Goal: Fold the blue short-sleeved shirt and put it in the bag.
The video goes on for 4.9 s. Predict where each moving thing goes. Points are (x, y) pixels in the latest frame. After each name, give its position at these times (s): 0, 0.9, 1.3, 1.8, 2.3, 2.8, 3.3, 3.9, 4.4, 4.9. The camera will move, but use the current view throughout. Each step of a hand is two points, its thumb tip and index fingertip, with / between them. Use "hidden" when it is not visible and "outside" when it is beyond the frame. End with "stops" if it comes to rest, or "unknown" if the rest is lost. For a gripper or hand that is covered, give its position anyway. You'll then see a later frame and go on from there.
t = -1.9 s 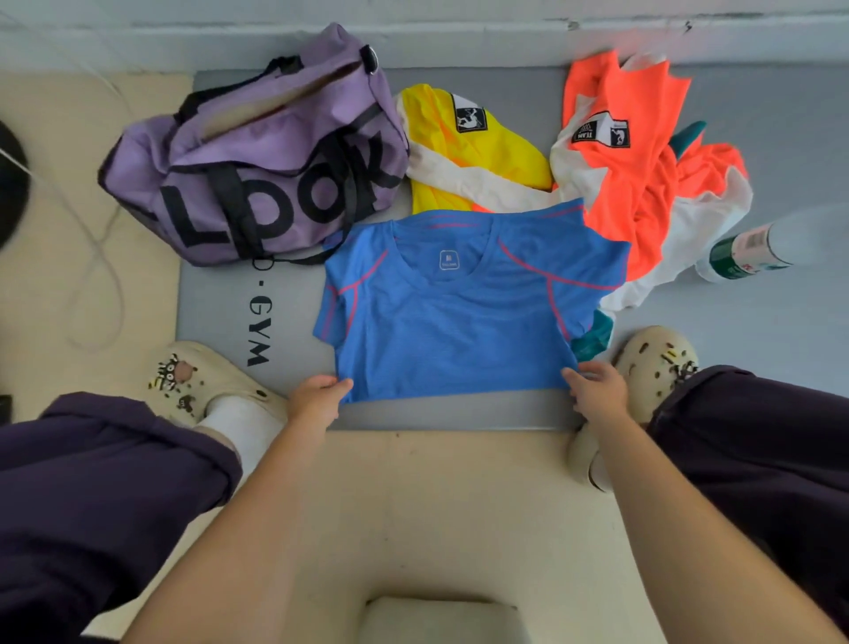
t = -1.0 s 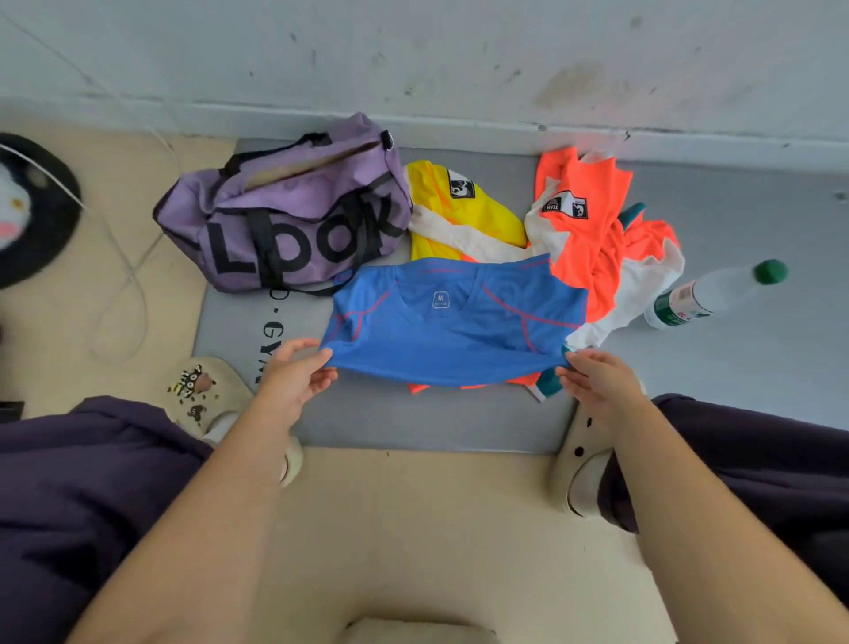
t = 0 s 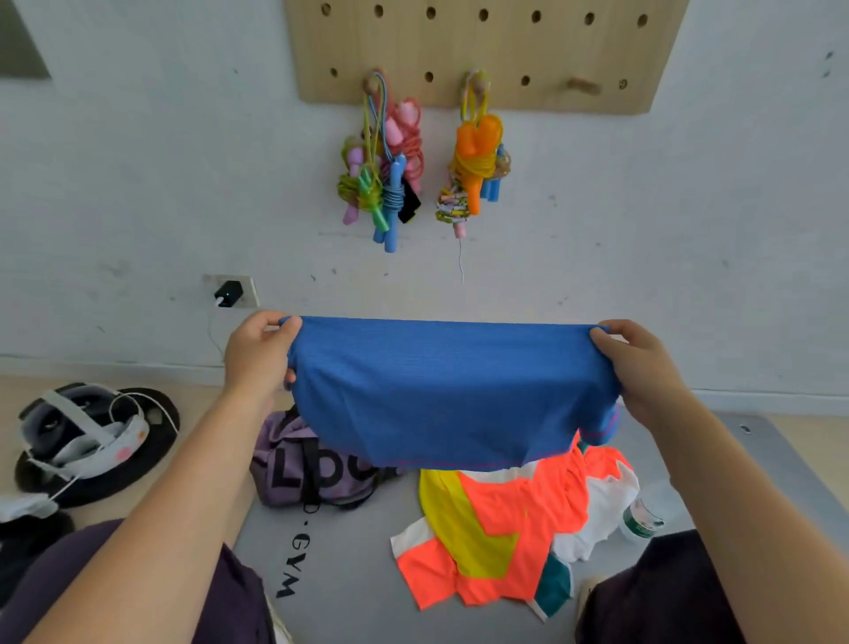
blue short-sleeved shirt: (451, 390) (423, 411) (445, 427) (437, 472) (460, 464) (451, 462) (453, 482) (436, 432) (441, 410) (479, 429)
left hand: (290, 314)/(294, 321) (313, 316)/(319, 312) (425, 389)/(429, 382) (461, 397)/(450, 388) (469, 397)/(456, 380) (473, 400)/(449, 387) (461, 403)/(455, 392) (410, 355)/(401, 356) (389, 366)/(378, 367) (399, 371)/(393, 378)
right hand: (591, 331)/(592, 334) (557, 359)/(562, 346) (487, 380)/(487, 370) (460, 392)/(462, 384) (469, 395)/(456, 393) (463, 395)/(459, 394) (465, 391)/(467, 383) (487, 418)/(496, 417) (519, 379)/(537, 368) (530, 355)/(527, 368)

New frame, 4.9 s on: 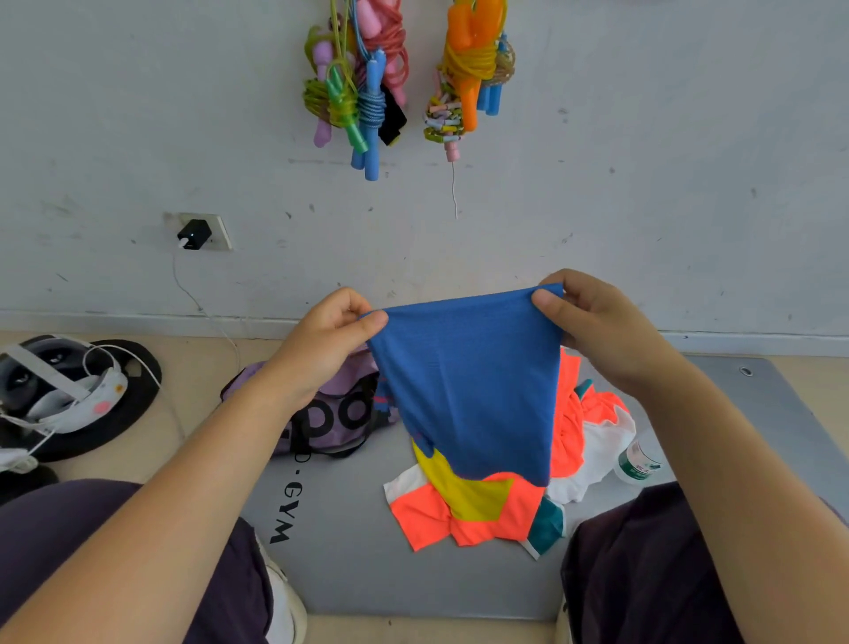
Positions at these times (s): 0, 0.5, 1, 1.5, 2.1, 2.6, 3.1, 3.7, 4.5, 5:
blue short-sleeved shirt: (474, 382) (437, 420) (447, 388) (440, 509) (440, 507) (438, 507) (439, 496) (441, 501) (443, 510) (442, 515)
left hand: (380, 317)/(373, 326) (381, 324)/(375, 324) (406, 434)/(402, 432) (401, 592)/(389, 590) (385, 511)/(379, 513) (387, 507)/(382, 504) (384, 515)/(378, 494) (407, 509)/(410, 488) (404, 567)/(382, 574) (400, 596)/(389, 599)
right hand: (535, 296)/(530, 311) (511, 318)/(514, 333) (492, 428)/(493, 428) (489, 601)/(497, 601) (430, 544)/(437, 494) (428, 539)/(436, 493) (409, 513)/(413, 475) (421, 481)/(415, 493) (477, 576)/(494, 585) (484, 608)/(493, 609)

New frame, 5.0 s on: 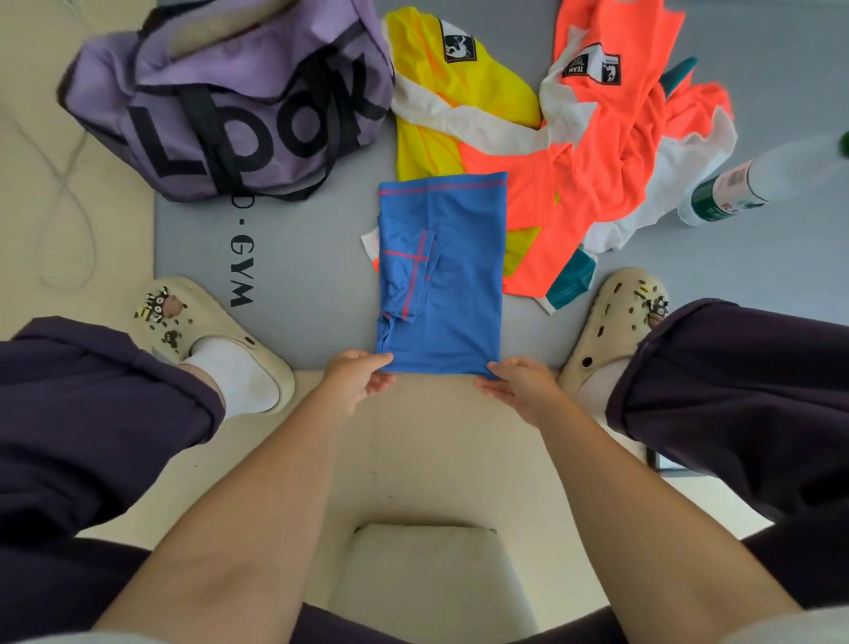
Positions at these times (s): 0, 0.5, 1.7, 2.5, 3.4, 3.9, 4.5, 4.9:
blue short-sleeved shirt: (442, 275) (442, 255) (443, 243) (436, 237) (386, 283) stops
purple duffel bag: (239, 96) (239, 96) (239, 96) (239, 96) (239, 96) (236, 84) (246, 71) (288, 32)
left hand: (393, 359)/(380, 362) (396, 248)/(397, 243) (407, 218)/(391, 217) (404, 211)/(398, 209) (255, 151)/(253, 156) (231, 86)/(199, 59) (166, 22)/(144, 32) (245, 47)/outside
right hand: (488, 366)/(497, 368) (495, 252)/(496, 248) (492, 212)/(505, 212) (486, 228)/(501, 233) (388, 146)/(399, 137) (273, 33)/(307, 13) outside (376, 38)/outside

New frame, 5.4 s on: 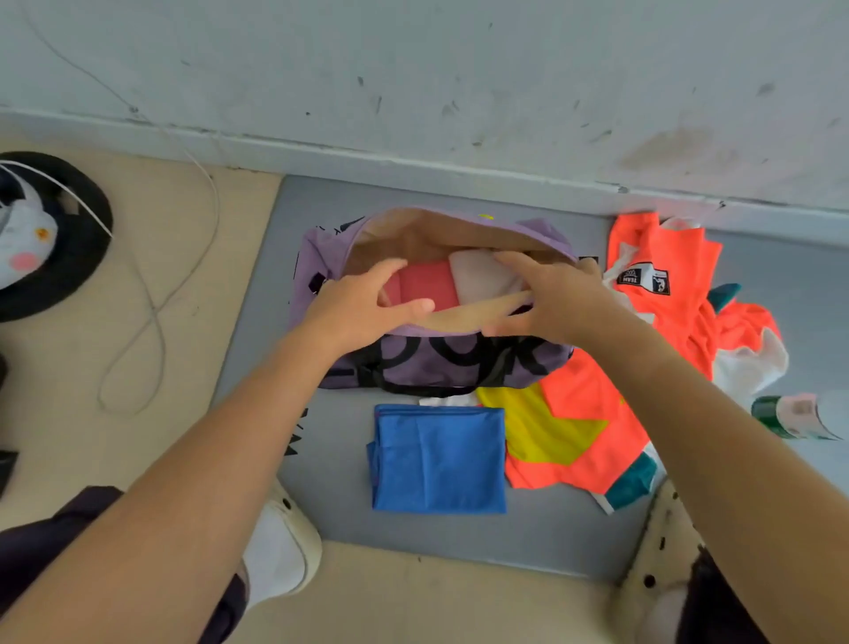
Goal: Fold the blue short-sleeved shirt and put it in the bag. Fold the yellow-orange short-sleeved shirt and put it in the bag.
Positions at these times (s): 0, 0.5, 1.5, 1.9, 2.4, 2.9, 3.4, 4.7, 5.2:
blue short-sleeved shirt: (439, 459) (439, 459) (448, 493) (439, 493) (444, 498) (467, 445) (450, 236) hidden hidden
purple duffel bag: (438, 303) (434, 316) (435, 333) (435, 333) (435, 333) (435, 333) (435, 333) (419, 280) (359, 259)
left hand: (433, 304)/(407, 260) (426, 316)/(396, 345) (404, 461)/(396, 462) (404, 450)/(398, 453) (432, 466)/(422, 441) (397, 452)/(409, 436) (390, 238)/(393, 236) (363, 244)/(336, 207) (384, 260)/(365, 233)
right hand: (481, 325)/(495, 263) (478, 349)/(509, 328) (499, 494)/(526, 498) (444, 466)/(470, 443) (467, 477)/(479, 466) (515, 457)/(507, 431) (508, 234)/(500, 223) (471, 224)/(481, 188) (503, 249)/(506, 232)

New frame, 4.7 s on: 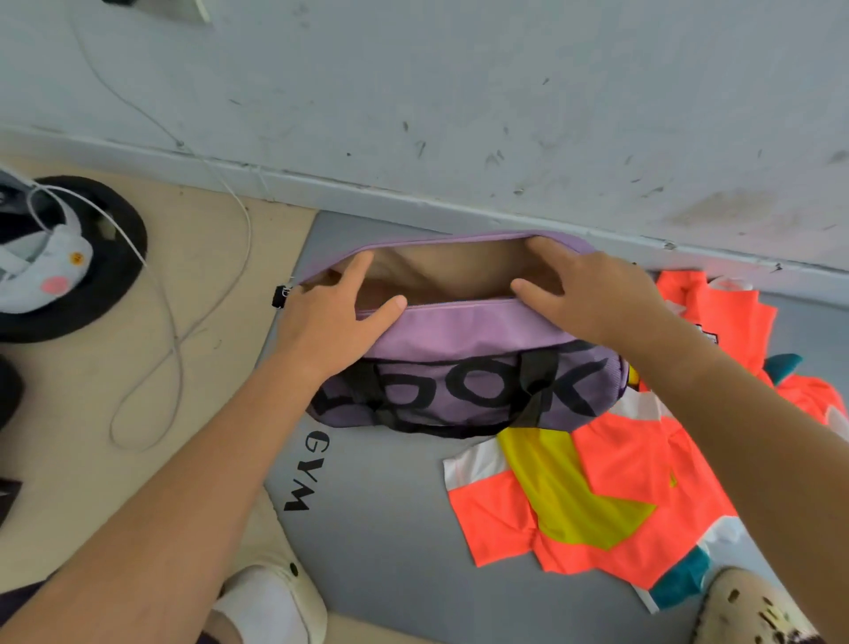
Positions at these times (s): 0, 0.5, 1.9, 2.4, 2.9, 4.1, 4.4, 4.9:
purple duffel bag: (458, 339) (397, 318) hidden hidden hidden hidden hidden hidden
left hand: (400, 295)/(373, 252) (421, 314)/(402, 282) unknown
right hand: (518, 280)/(528, 241) (549, 308)/(552, 288) outside unknown

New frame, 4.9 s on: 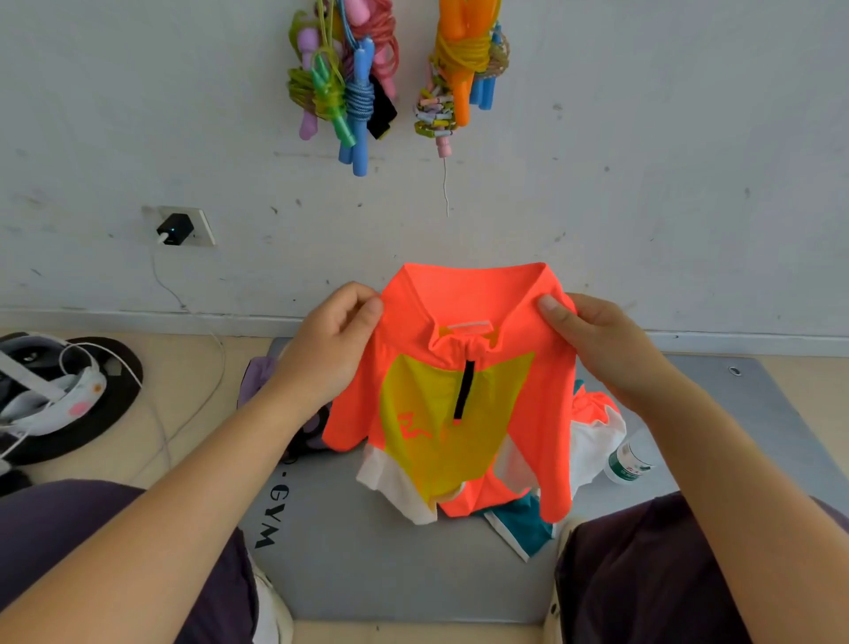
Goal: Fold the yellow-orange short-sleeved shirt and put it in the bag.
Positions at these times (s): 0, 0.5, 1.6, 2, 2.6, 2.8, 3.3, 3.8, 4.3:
yellow-orange short-sleeved shirt: (455, 398) (448, 441) (456, 464) (456, 427) (461, 512) (487, 516) (436, 572) (429, 533) (429, 541)
left hand: (379, 302)/(383, 319) (398, 405)/(347, 396) (365, 419)/(346, 406) (367, 357)/(364, 356) (331, 408)/(276, 405) (273, 290)/(278, 307) (375, 468)/(339, 470) (349, 478)/(337, 495) (345, 513)/(334, 531)
right hand: (539, 296)/(537, 333) (541, 427)/(546, 424) (571, 420)/(545, 408) (563, 347)/(538, 347) (569, 392)/(546, 395) (645, 297)/(579, 308) (479, 461)/(503, 467) (512, 446)/(515, 457) (497, 507)/(517, 524)

